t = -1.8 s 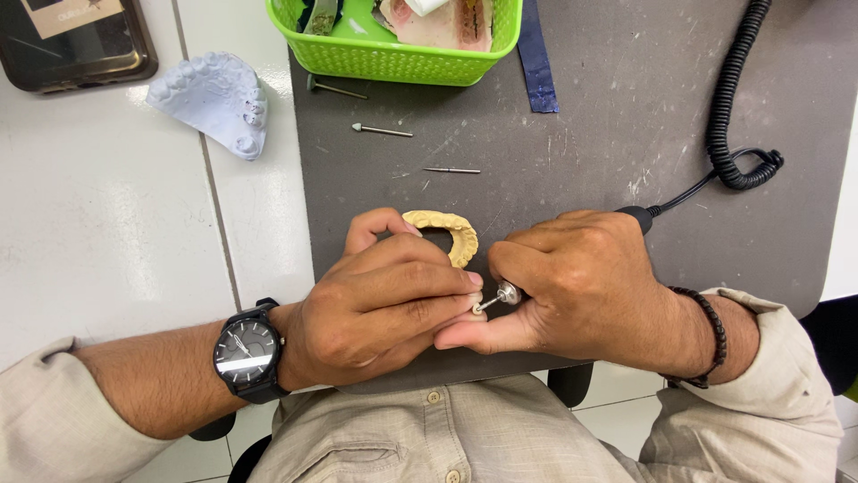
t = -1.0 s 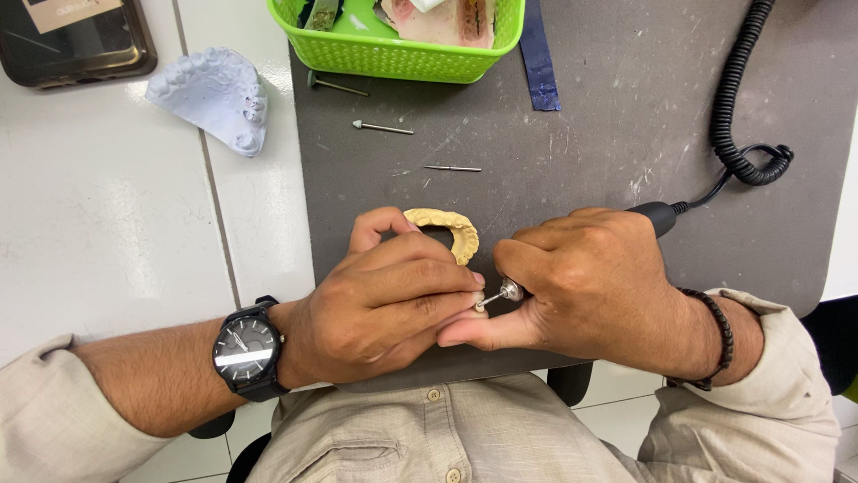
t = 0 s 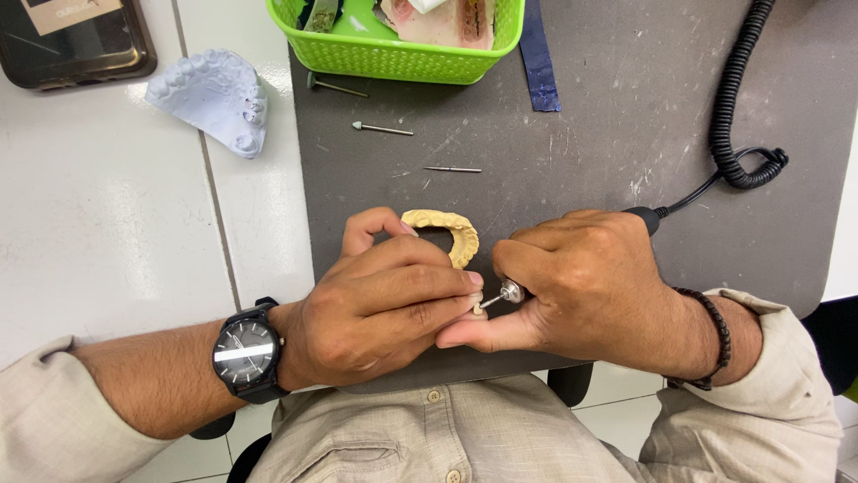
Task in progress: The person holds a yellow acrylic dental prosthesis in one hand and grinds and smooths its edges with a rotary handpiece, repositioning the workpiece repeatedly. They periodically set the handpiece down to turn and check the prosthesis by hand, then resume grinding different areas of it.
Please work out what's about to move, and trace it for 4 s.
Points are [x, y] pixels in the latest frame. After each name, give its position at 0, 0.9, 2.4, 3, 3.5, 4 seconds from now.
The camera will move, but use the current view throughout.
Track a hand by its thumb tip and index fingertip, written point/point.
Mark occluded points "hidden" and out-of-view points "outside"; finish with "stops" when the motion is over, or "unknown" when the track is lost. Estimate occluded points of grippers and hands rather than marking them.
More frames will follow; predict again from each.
right hand: [448, 344]/[516, 283] [448, 346]/[512, 284] [450, 348]/[540, 287] [450, 351]/[533, 289] stops

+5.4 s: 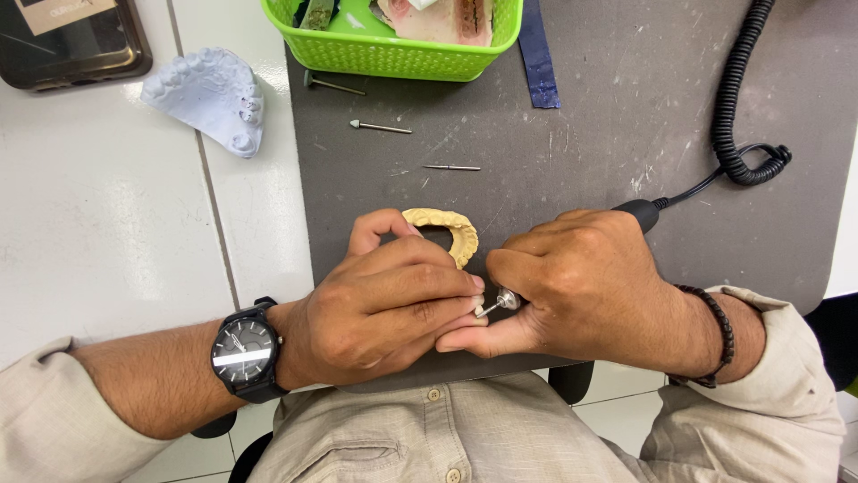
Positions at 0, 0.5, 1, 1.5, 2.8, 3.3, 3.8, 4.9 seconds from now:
black rotary handpiece: [578, 252] [576, 250] [586, 248] [585, 249] [580, 254] [583, 250] [588, 253] [671, 100]
small ivory dental crown: [479, 309] [477, 307] [479, 308] [480, 310] [478, 310] [478, 309] [477, 303] [456, 202]
left hand: [459, 324]/[471, 302] [458, 326]/[470, 302] [462, 327]/[471, 305] [462, 326]/[471, 308] [455, 326]/[466, 308] [456, 327]/[468, 306] [456, 319]/[470, 300] [444, 217]/[467, 202]
right hand: [451, 349]/[525, 293] [450, 348]/[522, 290] [450, 348]/[531, 287] [450, 355]/[530, 293] [449, 351]/[527, 298] [449, 349]/[529, 293] [450, 341]/[535, 291] [533, 147]/[557, 102]

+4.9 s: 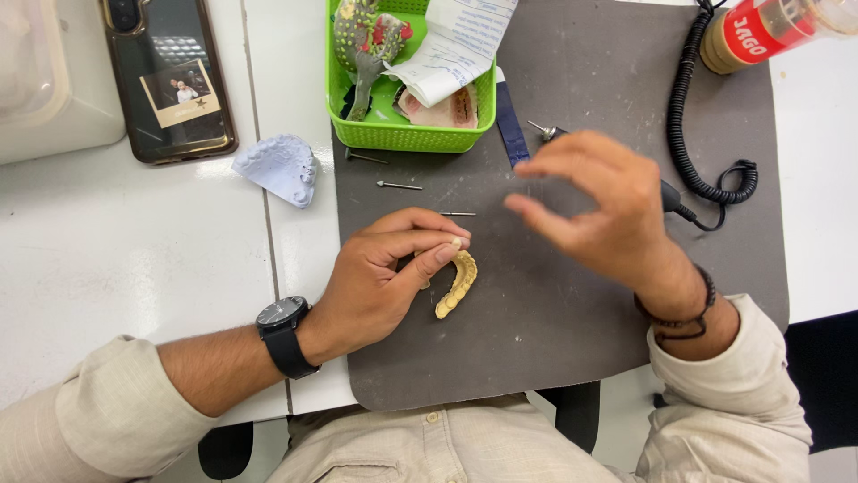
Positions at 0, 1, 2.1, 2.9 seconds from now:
left hand: [448, 254]/[466, 243] [451, 267]/[466, 248] [429, 275]/[447, 232] [425, 274]/[443, 231]
right hand: [514, 201]/[526, 168] [476, 272]/[482, 261] [455, 263]/[454, 247] [462, 265]/[461, 236]

